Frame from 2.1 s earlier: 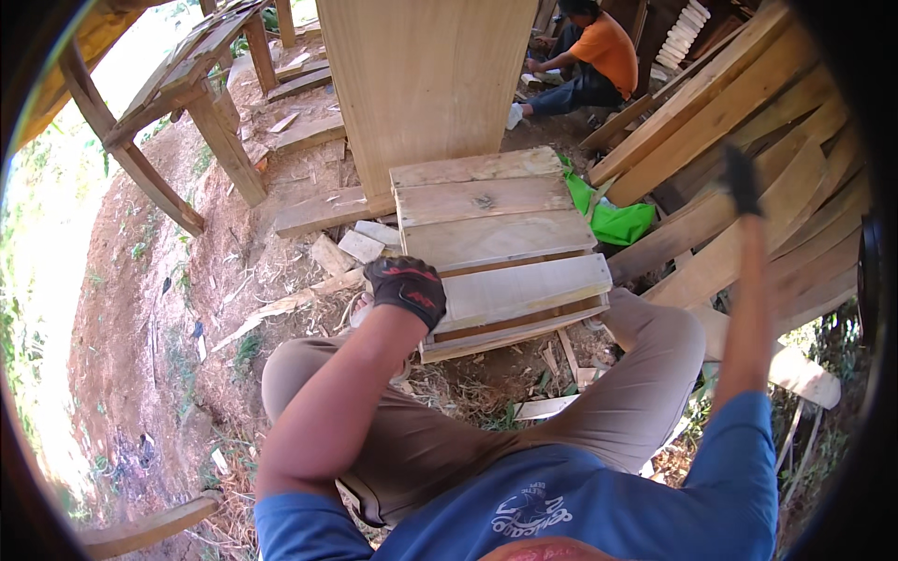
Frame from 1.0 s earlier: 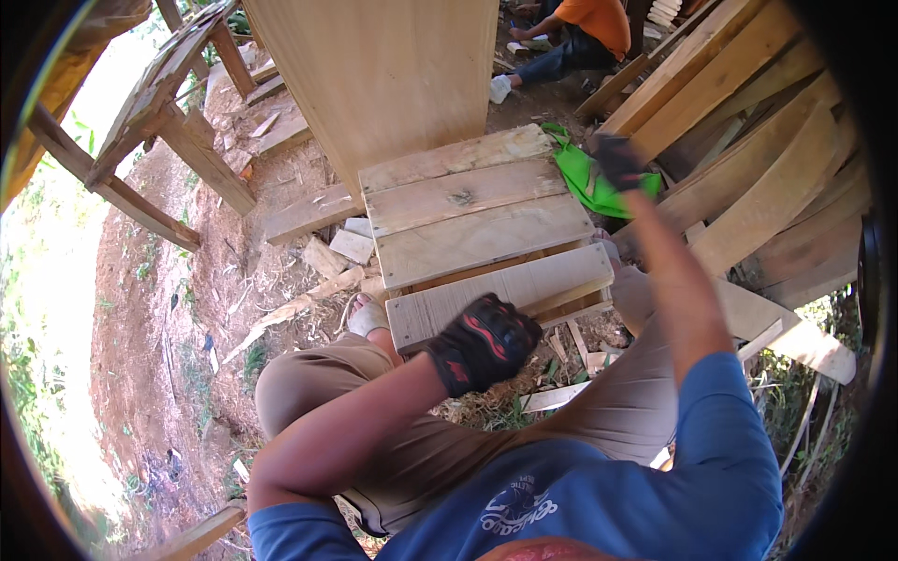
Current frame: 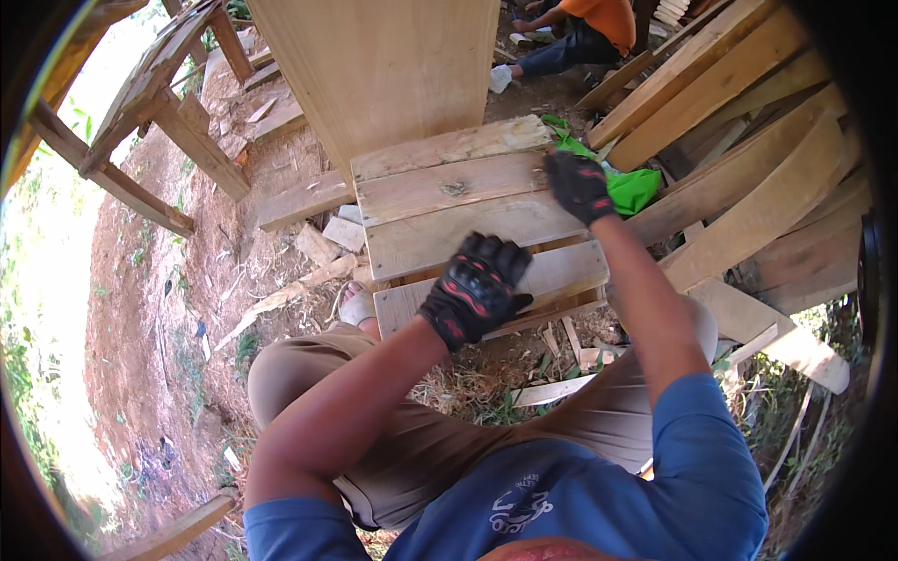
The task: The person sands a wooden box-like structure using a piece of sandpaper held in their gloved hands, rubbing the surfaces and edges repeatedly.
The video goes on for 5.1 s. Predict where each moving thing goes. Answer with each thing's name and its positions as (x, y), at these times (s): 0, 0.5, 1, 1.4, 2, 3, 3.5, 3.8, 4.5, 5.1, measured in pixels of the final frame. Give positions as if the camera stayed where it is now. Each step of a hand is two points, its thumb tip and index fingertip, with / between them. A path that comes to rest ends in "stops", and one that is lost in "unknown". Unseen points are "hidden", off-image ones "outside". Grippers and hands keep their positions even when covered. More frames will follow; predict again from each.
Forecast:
reddish-brown sandpaper with blue backing: (550, 158) (553, 149) (593, 158) (623, 166) hidden hidden hidden hidden hidden hidden
left hand: (526, 300)/(520, 265) (517, 276)/(500, 233) (519, 267)/(501, 226) (508, 231)/(502, 203) (518, 173)/(510, 164) (402, 135)/(397, 133) (450, 178)/(423, 164) (482, 195)/(467, 178) (334, 133)/(319, 124) (424, 149)/(403, 149)
right hand: (550, 165)/(556, 170) (524, 165)/(530, 168) (585, 149)/(589, 149) (620, 175)/(620, 185) (610, 162)/(606, 169) (616, 167)/(609, 173) (601, 173)/(599, 180) (600, 175)/(598, 184) (605, 187)/(605, 189) (602, 185)/(602, 182)

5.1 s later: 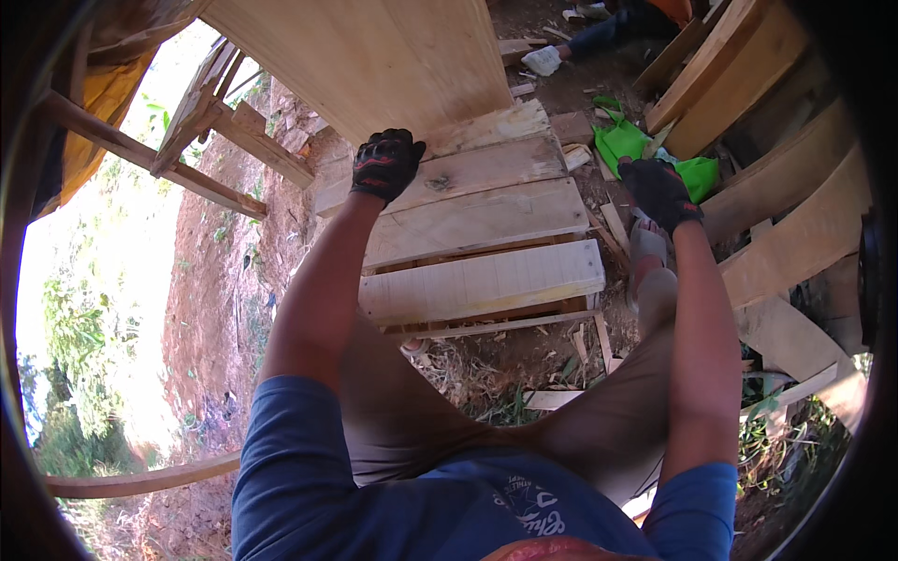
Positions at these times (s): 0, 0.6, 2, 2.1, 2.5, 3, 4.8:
reddish-brown sandpaper with blue backing: hidden (482, 158) (448, 158) (473, 153) (689, 199) (625, 88) (626, 92)
left hand: (422, 146)/(405, 147) (412, 229)/(382, 171) (409, 233)/(380, 171) (404, 233)/(371, 171) (409, 225)/(373, 169) (516, 164)/(514, 131) (523, 140)/(544, 132)
right hand: (628, 174)/(630, 170) (471, 184)/(476, 176) (439, 173)/(448, 176) (465, 165)/(474, 170) (683, 152)/(687, 166) (626, 89)/(627, 108) (632, 92)/(624, 103)

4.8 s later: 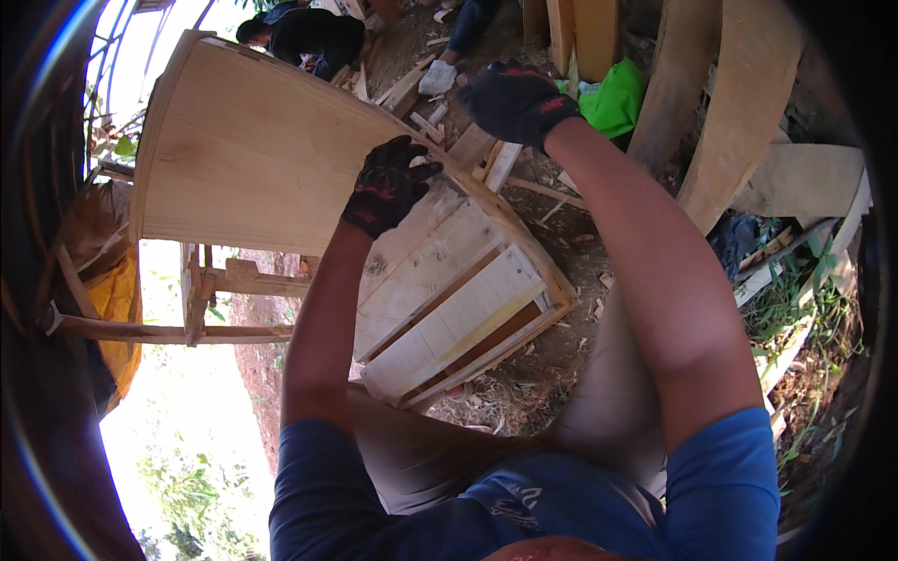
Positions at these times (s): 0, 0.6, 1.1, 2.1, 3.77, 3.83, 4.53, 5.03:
reddish-brown sandpaper with blue backing: (463, 83) (467, 89) (469, 91) (468, 92) (462, 182) (459, 180) (466, 180) (486, 173)
left hand: (423, 186)/(436, 167) (421, 181)/(421, 178) (415, 185)/(415, 180) (425, 185)/(424, 184) (412, 287)/(384, 263) (406, 276)/(382, 256) (388, 260)/(378, 261) (393, 268)/(383, 267)
right hand: (462, 82)/(474, 92) (475, 99)/(489, 84) (469, 87)/(484, 95) (486, 105)/(491, 100) (465, 185)/(484, 186) (467, 187)/(486, 187) (476, 188)/(495, 187) (483, 183)/(492, 182)

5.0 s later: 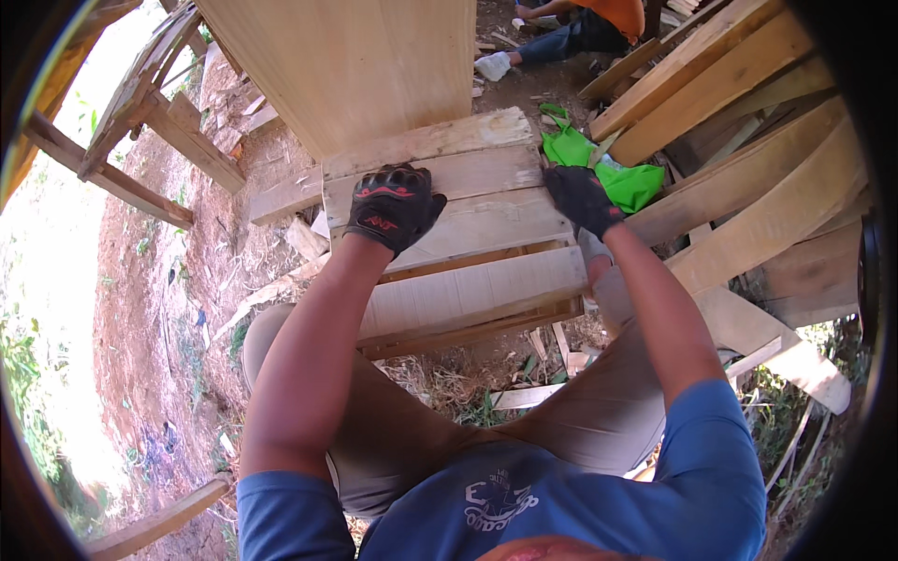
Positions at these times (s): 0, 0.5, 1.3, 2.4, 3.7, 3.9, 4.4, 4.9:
reddish-brown sandpaper with blue backing: (547, 174) (566, 178) (488, 183) (534, 219) (532, 202) (526, 202) (565, 174) (596, 168)
left hand: (437, 200)/(415, 192) (447, 196)/(425, 178) (470, 144)/(461, 143) (495, 195)/(498, 164) (523, 237)/(512, 189) (514, 238)/(506, 191) (527, 245)/(501, 193) (497, 231)/(470, 191)
right hand: (542, 180)/(544, 184) (580, 152)/(561, 150) (520, 139)/(466, 140) (538, 201)/(520, 174) (545, 178)/(518, 178) (538, 178)/(528, 205) (589, 149)/(557, 131) (619, 140)/(593, 127)

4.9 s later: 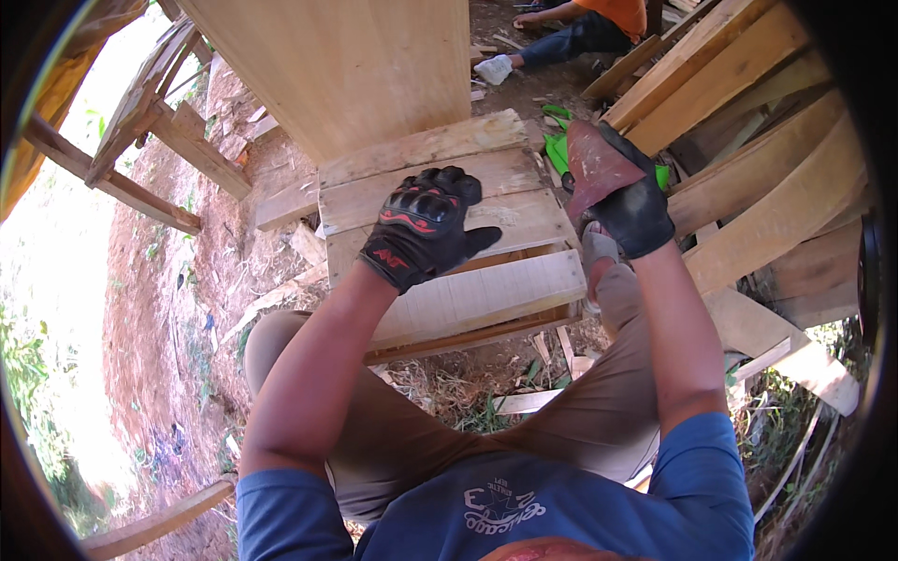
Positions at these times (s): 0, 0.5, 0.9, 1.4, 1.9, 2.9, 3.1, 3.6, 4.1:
reddish-brown sandpaper with blue backing: (596, 168) (561, 199) (546, 187) (547, 189) (558, 192) (554, 191) (563, 184) (532, 166) (495, 184)
left hand: (495, 234)/(468, 194) (444, 196)/(421, 174) (440, 198)/(421, 178) (437, 196)/(418, 178) (439, 196)/(417, 179) (421, 188)/(400, 171) (434, 183)/(415, 168) (492, 173)/(470, 117) (494, 208)/(496, 181)
right hand: (619, 139)/(592, 126) (561, 197)/(564, 199) (553, 195)/(556, 199) (551, 196)/(556, 198) (559, 197)/(567, 204) (556, 197)/(560, 201) (559, 171)/(553, 171) (536, 164)/(535, 129) (535, 123)/(504, 149)

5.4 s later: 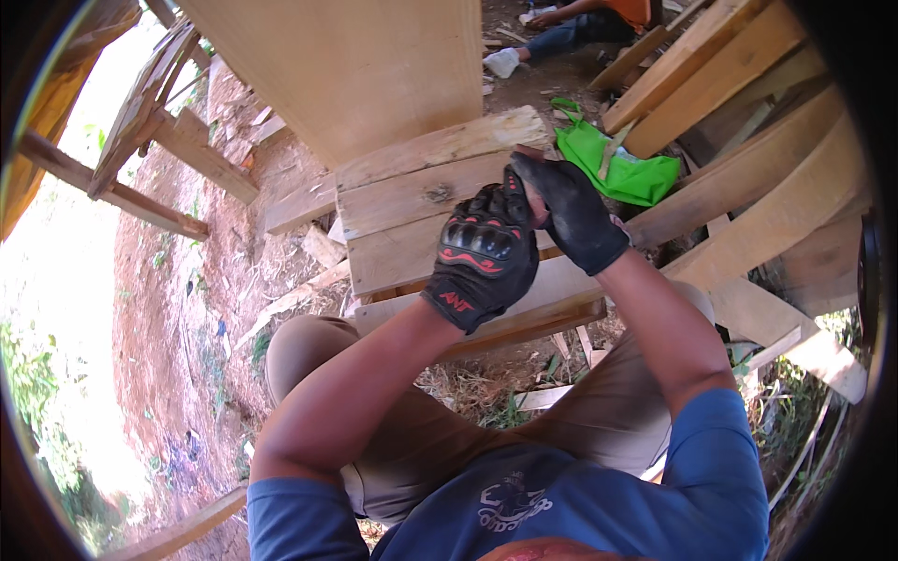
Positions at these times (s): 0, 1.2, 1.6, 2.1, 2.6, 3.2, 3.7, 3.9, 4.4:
reddish-brown sandpaper with blue backing: (530, 182) (579, 178) (471, 158) (430, 162) (486, 181) (455, 190) (538, 172) (396, 197) (569, 167)
left hand: (525, 228)/(525, 197) (367, 181)/(332, 153) (317, 201)/(295, 192) (340, 190)/(316, 179) (302, 208)/(279, 205) (304, 219)/(288, 219) (307, 214)/(291, 218) (332, 212)/(305, 210) (343, 205)/(324, 196)
right hand: (521, 159)/(533, 204) (555, 194)/(569, 199) (446, 173)/(455, 179) (413, 187)/(422, 190) (466, 199)/(482, 200) (445, 215)/(451, 219) (511, 187)/(517, 189) (390, 221)/(395, 209) (551, 192)/(549, 173)

